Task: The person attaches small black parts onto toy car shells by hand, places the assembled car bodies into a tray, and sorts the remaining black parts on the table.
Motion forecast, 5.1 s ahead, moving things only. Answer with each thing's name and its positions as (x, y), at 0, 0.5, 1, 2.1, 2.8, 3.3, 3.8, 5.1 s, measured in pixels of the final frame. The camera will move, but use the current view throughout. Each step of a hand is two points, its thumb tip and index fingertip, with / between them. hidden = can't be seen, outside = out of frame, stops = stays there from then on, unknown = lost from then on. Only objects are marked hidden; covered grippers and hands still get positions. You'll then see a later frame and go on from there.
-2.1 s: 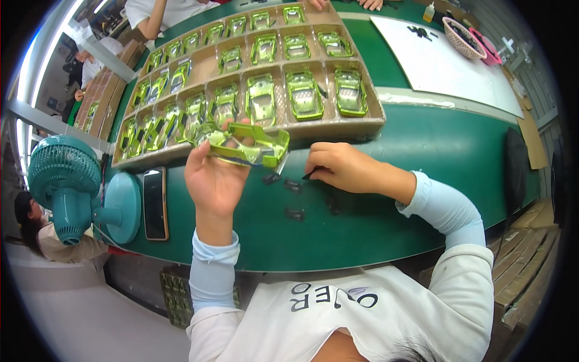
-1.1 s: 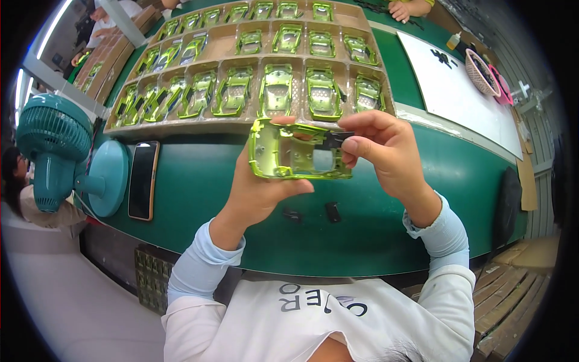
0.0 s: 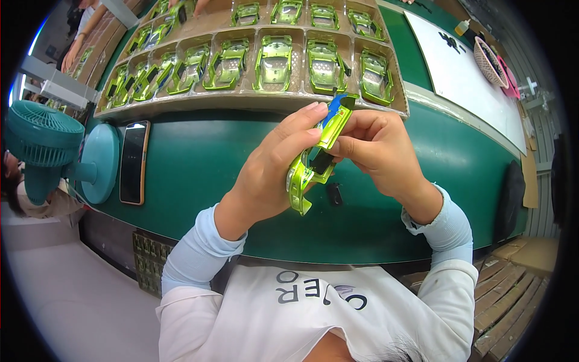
green toy car shell: (317, 152) (314, 150) (305, 153) (341, 184) (329, 216) (346, 227) (314, 212) (318, 216)
small black plastic part: (322, 161) (319, 165) hidden hidden (320, 167) (326, 176) (297, 165) (314, 168)
left hand: (321, 168)/(317, 132) (322, 171)/(315, 127) (320, 194)/(289, 117) (313, 163)/(316, 149) (312, 174)/(319, 158) (317, 184)/(315, 179) (306, 161)/(307, 147) (305, 170)/(318, 158)
right hand: (331, 144)/(327, 139) (323, 154)/(318, 149) (330, 188)/(316, 174) (335, 196)/(321, 129) (331, 172)/(333, 161) (333, 182)/(335, 172) (333, 145)/(316, 145) (338, 177)/(343, 169)

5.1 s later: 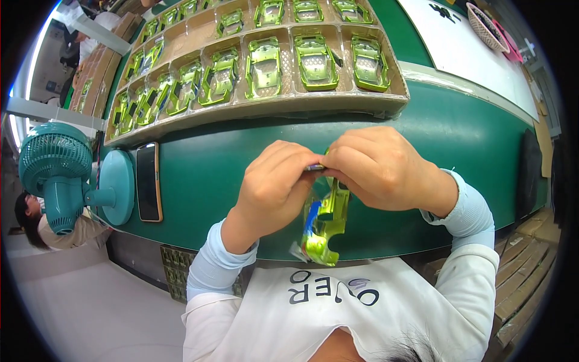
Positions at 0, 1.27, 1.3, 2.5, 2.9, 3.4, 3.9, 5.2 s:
green toy car shell: (324, 215) (358, 181) (356, 179) (260, 117) (235, 117) (235, 114) (265, 104) (358, 133)
bunch of small black plastic parts: (442, 13) (442, 13) (442, 13) (442, 13) (438, 14) (437, 36) (411, 153) (413, 159)
left hand: (308, 170)/(317, 157) (340, 214)/(326, 133) (339, 211)/(322, 130) (231, 142)/(266, 114) (205, 135)/(244, 118) (204, 142)/(246, 113) (216, 130)/(270, 103) (320, 109)/(372, 125)
right hand: (341, 174)/(343, 165) (377, 115)/(343, 117) (393, 90)/(341, 112) (443, 32)/(455, 31) (441, 8)/(453, 12) (436, 45)/(430, 36) (417, 165)/(409, 145) (409, 119)/(394, 96)

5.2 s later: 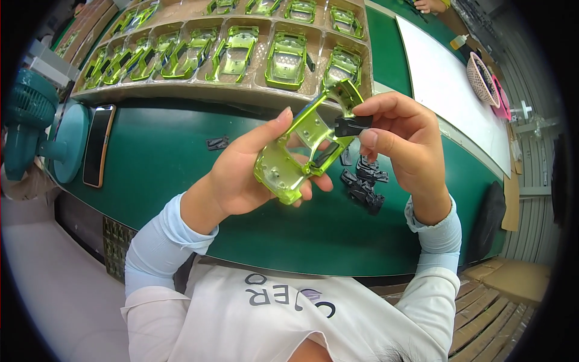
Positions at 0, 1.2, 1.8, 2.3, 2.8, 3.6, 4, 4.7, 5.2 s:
green toy car shell: (308, 140) (282, 124) (206, 72) (205, 67) (207, 72) (201, 89) (217, 71) (184, 74) (177, 80)
bunch of small black plastic parts: (364, 181) (364, 181) (364, 181) (316, 174) (264, 167) (273, 172) stops
small black plastic part: (353, 126) (384, 116) hidden hidden hidden hidden hidden hidden hidden
left hand: (274, 107)/(325, 136) (258, 91)/(309, 125) (167, 54)/(213, 61) (164, 58)/(213, 54) (168, 51)/(216, 35) (163, 60)/(211, 43) (173, 63)/(225, 58) (152, 78)/(180, 90) (146, 80)/(182, 78)
right hand: (365, 137)/(356, 110) (385, 129)/(381, 113) (369, 215)/(375, 158) (262, 188)/(247, 153) (265, 149)/(255, 132) (322, 150)/(321, 140) (321, 152)/(315, 140) (293, 159)/(298, 153) (281, 174)/(277, 138)

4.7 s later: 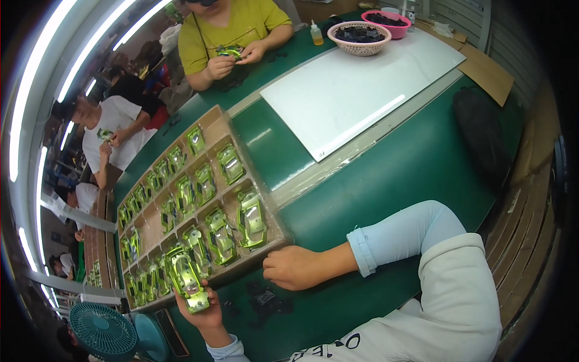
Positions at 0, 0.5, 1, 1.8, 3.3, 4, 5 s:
green toy car shell: (186, 279) (186, 281) (186, 280) (193, 272) (187, 292) (192, 301) (192, 302)
left hand: (173, 290)/(190, 290) (171, 290)/(187, 280) (173, 292)/(189, 290) (176, 285)/(191, 268) (164, 293)/(177, 273) (159, 292)/(168, 268) (160, 290)/(170, 268)
right hand: (277, 282)/(277, 277) (273, 298)/(253, 284) (275, 297)/(285, 288) (277, 269)/(305, 263) (315, 305)/(302, 305) (304, 294)/(290, 296) (300, 293)/(276, 294)

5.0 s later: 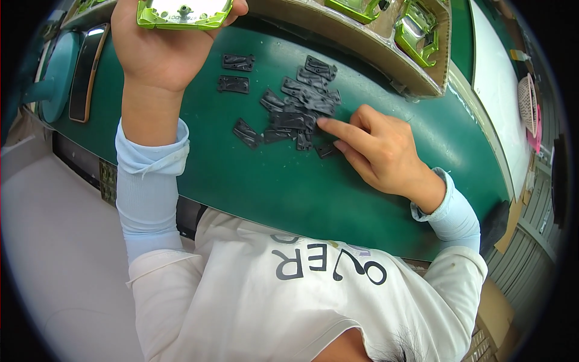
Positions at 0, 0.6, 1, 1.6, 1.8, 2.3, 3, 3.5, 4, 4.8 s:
green toy car shell: (185, 11) (189, 3) (188, 9) (188, 2) (187, 2) (197, 3) outside outside outside (369, 61)
bunch of small black plastic parts: (300, 104) (299, 102) (295, 102) (297, 107) (297, 107) (299, 112) (264, 107) (287, 105) stops
small black plastic part: hidden hidden hidden hidden hidden hidden hidden hidden (496, 64) (483, 76)
left hand: outside outside outside outside outside outside outside outside outside (325, 7)/(390, 45)
right hand: (345, 146)/(328, 119) (346, 142)/(343, 118) (347, 141)/(334, 95) (345, 150)/(339, 111) (337, 167)/(334, 98) (323, 174)/(316, 96) (274, 154)/(259, 106) (485, 55)/(487, 43) (497, 65)/(492, 64) (495, 91)/(486, 61)

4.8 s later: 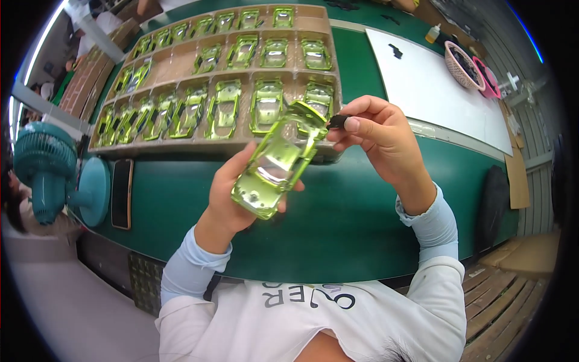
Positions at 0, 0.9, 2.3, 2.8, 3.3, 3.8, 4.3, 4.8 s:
green toy car shell: (280, 159) (307, 211) (305, 200) (319, 231) (322, 222) (325, 191) (302, 182) (333, 158)
small black plastic part: (339, 121) (304, 192) (322, 177) (302, 190) (314, 171) (324, 155) hidden hidden
left hand: (247, 142)/(289, 143) (295, 176)/(329, 197) (281, 191)/(287, 178) (288, 199)/(292, 188) (295, 196)/(299, 183) (295, 184)/(286, 147) (296, 179)/(288, 158) (297, 172)/(301, 149)
right hand: (351, 123)/(339, 108) (323, 190)/(325, 186) (324, 185)/(325, 178) (309, 194)/(304, 184) (308, 188)/(308, 181) (323, 164)/(328, 157) (321, 161)/(313, 151) (315, 160)/(306, 162)

